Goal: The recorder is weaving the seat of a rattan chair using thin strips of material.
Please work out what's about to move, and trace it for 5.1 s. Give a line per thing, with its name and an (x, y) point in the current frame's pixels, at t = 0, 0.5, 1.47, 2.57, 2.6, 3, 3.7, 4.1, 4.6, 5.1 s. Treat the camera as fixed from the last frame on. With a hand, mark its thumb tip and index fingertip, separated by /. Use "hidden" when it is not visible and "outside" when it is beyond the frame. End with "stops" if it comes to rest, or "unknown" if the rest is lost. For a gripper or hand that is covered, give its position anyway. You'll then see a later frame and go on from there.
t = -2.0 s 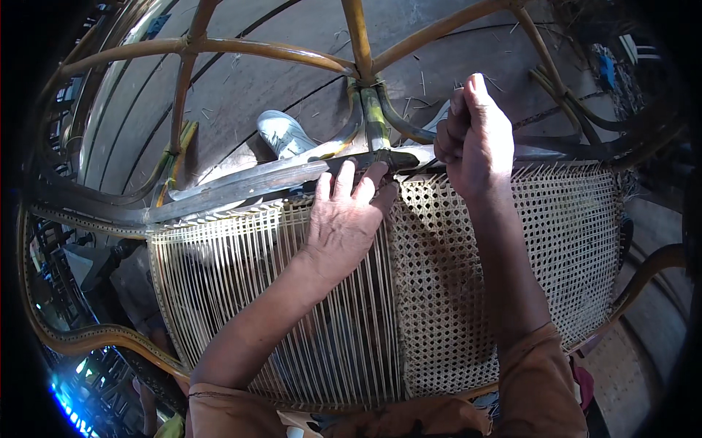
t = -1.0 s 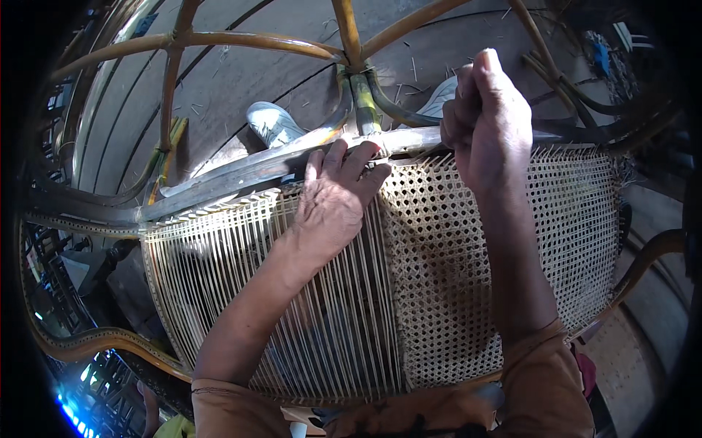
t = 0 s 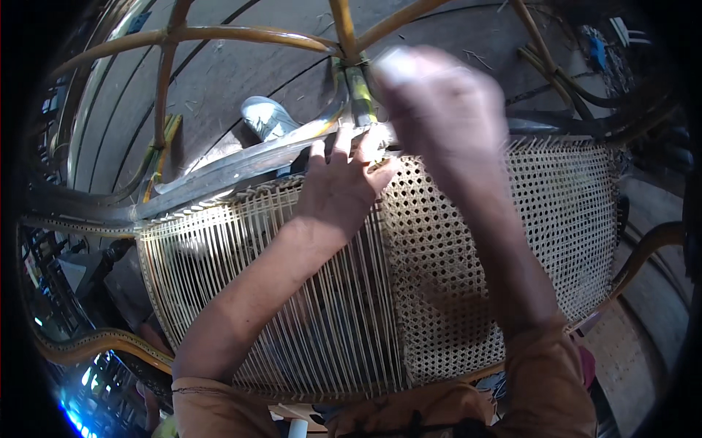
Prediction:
thin metal awl: (427, 142) (429, 139) (442, 130) (417, 151) (415, 149) hidden hidden hidden hidden hidden
left hand: (369, 178)/(381, 164) (360, 180)/(381, 162) (363, 179)/(383, 162) (388, 180)/(397, 164) (389, 182)/(396, 165) (385, 176)/(406, 156) (399, 278)/(416, 262) (444, 298)/(454, 280) (421, 185)/(400, 150) (387, 158)/(386, 150)
right hand: (375, 55)/(372, 88) (481, 47)/(460, 84) (488, 32)/(472, 68) (407, 104)/(399, 105) (409, 104)/(401, 103) unknown

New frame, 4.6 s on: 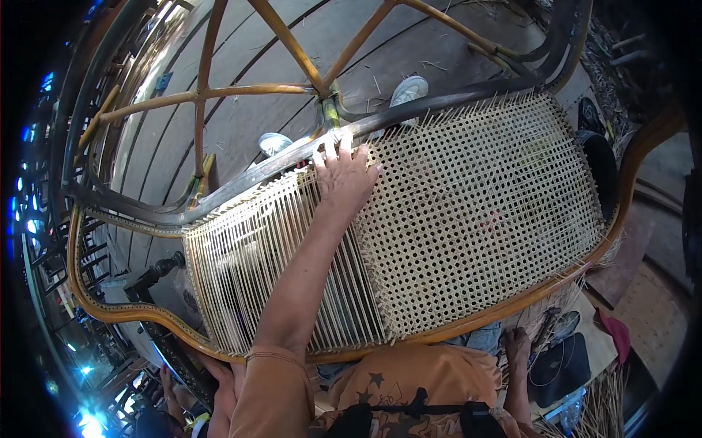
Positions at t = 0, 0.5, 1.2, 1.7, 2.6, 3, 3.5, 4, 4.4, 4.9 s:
metal cutting pliers: hidden hidden (499, 350) (480, 311) (387, 158) (375, 147) (375, 147) (504, 279) (504, 355) (507, 356)
left hand: (377, 167)/(361, 148) (349, 153)/(351, 149) (328, 179)/(329, 165) (337, 160)/(339, 150) (362, 149)/(363, 145) (365, 148)/(363, 144) (360, 147)/(359, 144) (337, 158)/(338, 149) (431, 328)/(445, 308) (426, 327)/(456, 309)
right hand: (508, 330)/(512, 333) (513, 331)/(516, 331) (486, 356)/(491, 353) (503, 362)/(505, 357) (393, 162)/(426, 178) (379, 158)/(409, 161) (376, 163)/(413, 165) (499, 301)/(511, 297) (487, 349)/(501, 345) (488, 354)/(495, 345)

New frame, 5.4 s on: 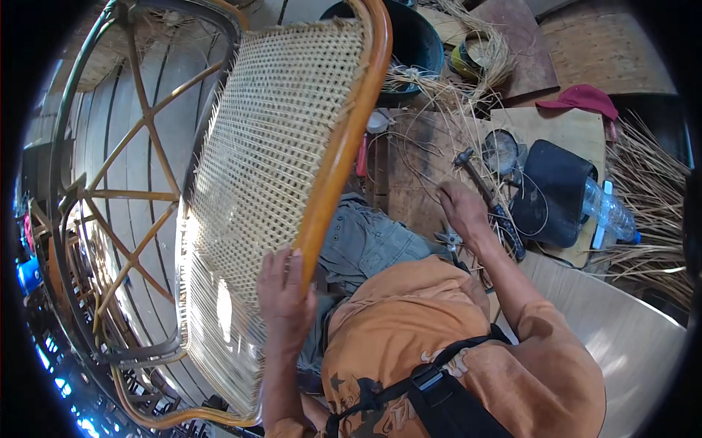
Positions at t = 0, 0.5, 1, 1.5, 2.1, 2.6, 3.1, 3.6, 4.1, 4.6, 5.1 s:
rattan chair with woven cane panel: (193, 235) (170, 247) (158, 211) (173, 143) (171, 218) (186, 237) (197, 238) (208, 243) (208, 237) stops
small glue applicator stick: hidden hidden (334, 151) (358, 168) (366, 130) (371, 123) (378, 114) (387, 103) (220, 185) (217, 190) (216, 193)
left hand: (303, 289)/(296, 252) (249, 298)/(231, 261) (200, 314)/(173, 268) (152, 312)/(146, 298) (272, 298)/(253, 260) (314, 286)/(302, 251) (338, 275)/(327, 244) (345, 263)/(343, 239) (210, 209)/(203, 201) (215, 207)/(203, 201) (219, 207)/(208, 200)
right hand: (441, 195)/(442, 192) (379, 104)/(380, 97) (330, 162)/(333, 169) (357, 163)/(358, 169) (370, 127)/(370, 127) (387, 127)/(389, 124) (415, 119)/(414, 112) (389, 83)/(388, 78) (223, 179)/(223, 182) (217, 183)/(219, 187) (216, 187)/(221, 191)

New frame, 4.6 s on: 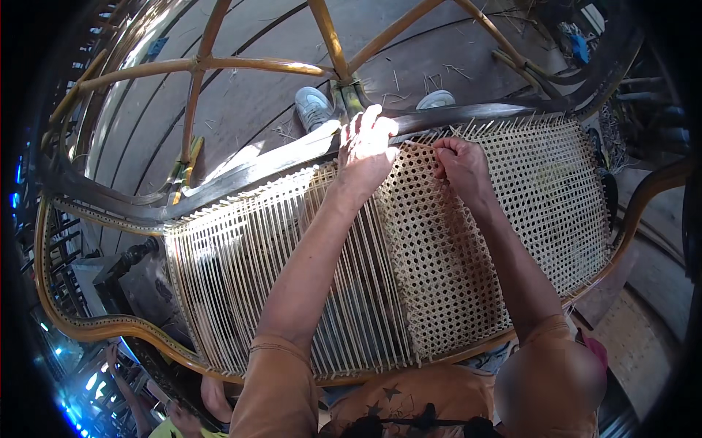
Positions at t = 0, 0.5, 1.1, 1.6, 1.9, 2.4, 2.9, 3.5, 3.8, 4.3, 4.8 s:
small glue applicator stick: (421, 145) (417, 146) (421, 148) (436, 153) (460, 135) (593, 285) (544, 317) hidden hidden hidden hidden
left hand: (393, 149)/(392, 128) (392, 151)/(394, 132) (394, 149)/(402, 138) (393, 150)/(400, 143) (392, 144)/(392, 135) (390, 135)/(381, 128) (377, 134)/(369, 129) (373, 145)/(370, 138) (378, 144)/(373, 140) (377, 142)/(372, 137) (382, 145)/(381, 138)
right hand: (443, 150)/(432, 151) (438, 152)/(429, 155) (441, 158)/(433, 160) (456, 167)/(447, 159) (476, 153)/(467, 145) (598, 291)/(595, 284) (553, 325)/(548, 321) (532, 295)/(532, 289) (530, 296)/(530, 292) (531, 299)/(528, 297) (530, 305)/(527, 300)

